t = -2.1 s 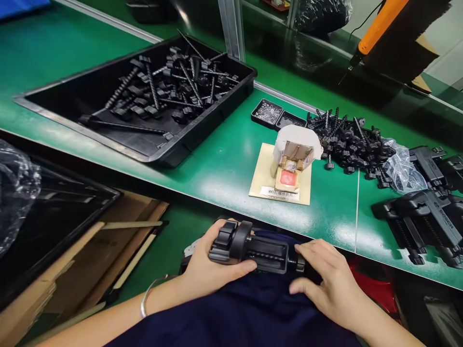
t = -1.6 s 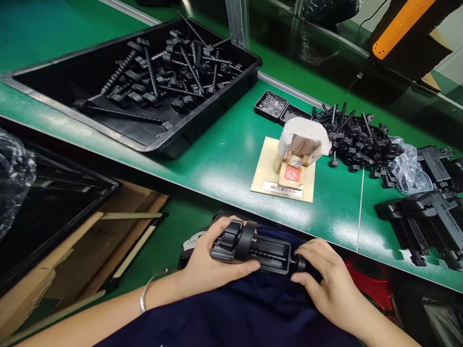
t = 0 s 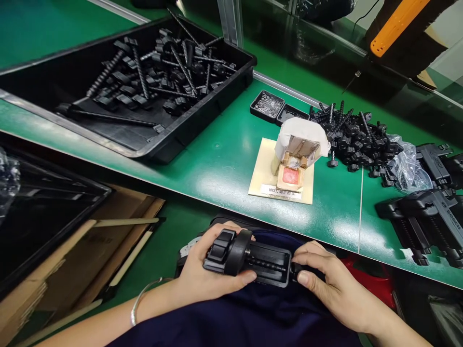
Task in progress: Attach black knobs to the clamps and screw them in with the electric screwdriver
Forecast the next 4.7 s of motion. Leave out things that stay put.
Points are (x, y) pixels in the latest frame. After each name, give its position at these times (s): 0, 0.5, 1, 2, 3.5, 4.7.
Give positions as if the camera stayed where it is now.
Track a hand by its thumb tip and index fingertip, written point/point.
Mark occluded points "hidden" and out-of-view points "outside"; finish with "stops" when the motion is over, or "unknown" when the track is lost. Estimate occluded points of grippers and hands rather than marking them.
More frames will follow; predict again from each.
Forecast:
black plastic clamp: (247, 257) (245, 249) (245, 254) (245, 266) hidden (320, 157)
black knob with threaded rod: (297, 271) (295, 262) (294, 264) (293, 271) hidden (323, 106)
left hand: (253, 265)/(244, 238) (249, 258)/(242, 234) (250, 260)/(240, 234) (247, 268)/(244, 241) (205, 217)/(217, 127) (305, 181)/(317, 150)
right hand: (293, 276)/(289, 273) (287, 271)/(284, 264) (292, 270)/(291, 277) (289, 275)/(281, 281) unknown

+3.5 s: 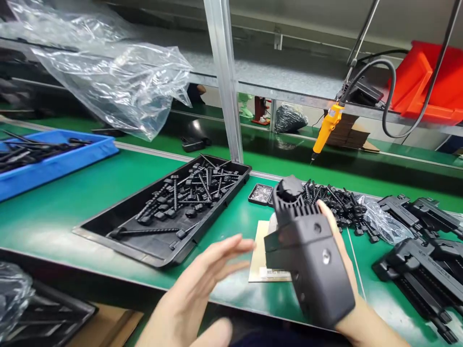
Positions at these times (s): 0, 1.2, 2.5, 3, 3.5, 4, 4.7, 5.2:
black plastic clamp: (311, 260) (301, 237) (305, 246) (307, 248) (304, 240) (301, 237) (301, 242) (301, 242)
black knob with threaded rod: (290, 188) (296, 201) (299, 198) (300, 201) (298, 201) stops
left hand: (231, 307)/(237, 245) (295, 260)/(297, 233) (294, 258)/(291, 231) (291, 260)/(293, 233) (291, 261)/(291, 230) (292, 265)/(290, 232) (286, 257)/(291, 232) (288, 260)/(293, 230)
right hand: (294, 259)/(324, 202) (280, 195)/(277, 201) (306, 211)/(304, 218) (304, 215)/(292, 218) (292, 192)/(288, 195) (273, 203)/(277, 204) (274, 201)/(279, 202) (271, 204)/(275, 206)

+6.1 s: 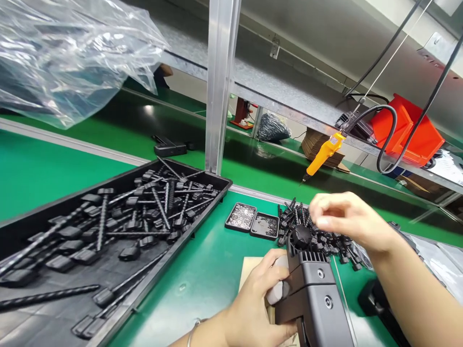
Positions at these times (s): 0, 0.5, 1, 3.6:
orange electric screwdriver: (323, 154) (323, 154) (323, 154) (421, 220)
left hand: (292, 319)/(300, 284) (290, 311)/(300, 284) (300, 312)/(306, 281) (304, 303)/(312, 275)
right hand: (306, 221)/(314, 228) (314, 278)/(327, 280) (324, 191)/(330, 180) unknown

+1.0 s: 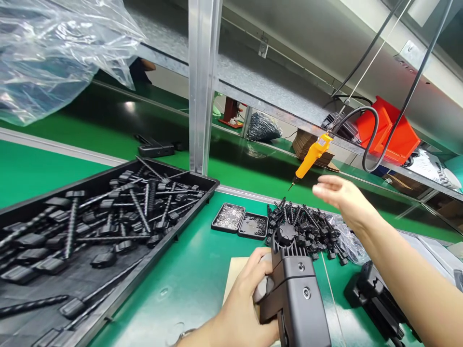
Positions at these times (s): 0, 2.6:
orange electric screwdriver: (313, 156) (371, 211)
left hand: (284, 309)/(290, 278) (288, 300)/(295, 272)
right hand: (307, 190)/(315, 179) (350, 136)/(411, 199)

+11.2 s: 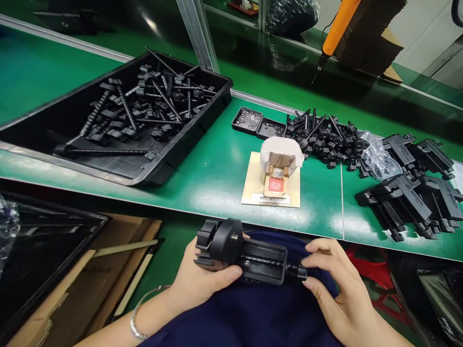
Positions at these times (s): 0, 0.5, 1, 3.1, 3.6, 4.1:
black plastic clamp: hidden hidden (242, 254) (231, 242) (214, 220) (298, 182)
black knob with threaded rod: (301, 273) (300, 271) (298, 268) (282, 239) (270, 229) (263, 53)
right hand: (306, 281)/(302, 261) (301, 286)/(299, 261) (295, 284)/(292, 256) (284, 240)/(275, 236) (258, 234)/(252, 224) (281, 185)/(306, 81)

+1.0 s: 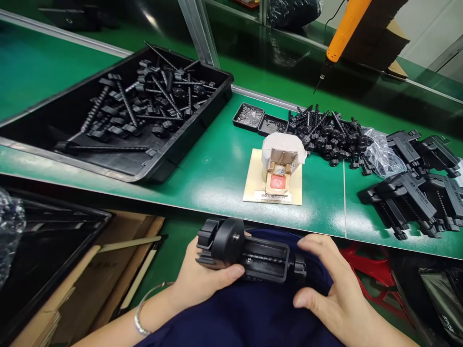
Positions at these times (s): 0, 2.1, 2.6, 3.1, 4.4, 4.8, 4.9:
black plastic clamp: (244, 253) (232, 240) (215, 218) (302, 179) (287, 159) (286, 165) (285, 165)
black knob with threaded rod: (300, 267) (283, 237) (271, 228) (264, 41) (284, 121) (285, 125) (284, 122)
left hand: (247, 261)/(244, 239) (240, 250)/(222, 224) unknown
right hand: (297, 283)/(294, 255) (285, 238)/(276, 235) (260, 232)/(254, 222) (283, 182)/(311, 70) (235, 121)/(242, 122) (237, 117)/(242, 120) (237, 114)/(243, 119)

